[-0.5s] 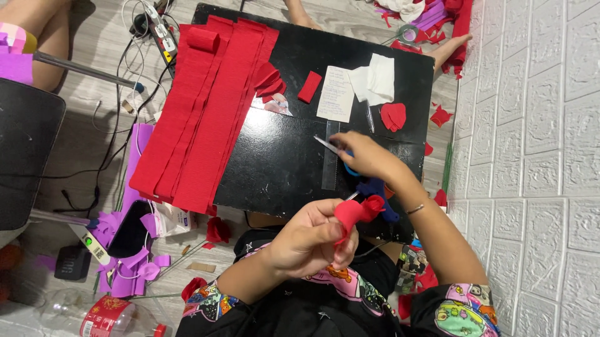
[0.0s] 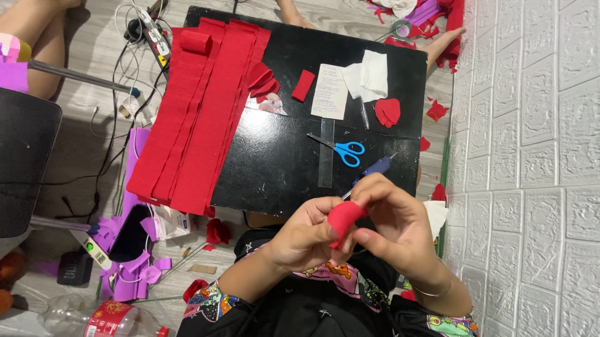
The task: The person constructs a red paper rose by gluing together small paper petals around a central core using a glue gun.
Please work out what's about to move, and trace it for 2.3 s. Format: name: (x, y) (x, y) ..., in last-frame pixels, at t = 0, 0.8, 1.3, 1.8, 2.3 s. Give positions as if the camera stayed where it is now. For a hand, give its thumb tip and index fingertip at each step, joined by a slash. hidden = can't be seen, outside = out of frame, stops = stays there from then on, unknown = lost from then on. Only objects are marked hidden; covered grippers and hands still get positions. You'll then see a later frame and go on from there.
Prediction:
red paper petal: (344, 219) (360, 213) (365, 212) (367, 211) (368, 206)
left hand: (339, 232)/(350, 223) (351, 226)/(348, 215) (355, 224)/(349, 217) (352, 222)/(344, 218) (353, 214)/(344, 214)
right hand: (353, 233)/(357, 211) (360, 226)/(368, 217) (364, 223)/(376, 219) (367, 218)/(383, 219) (372, 216)/(385, 213)

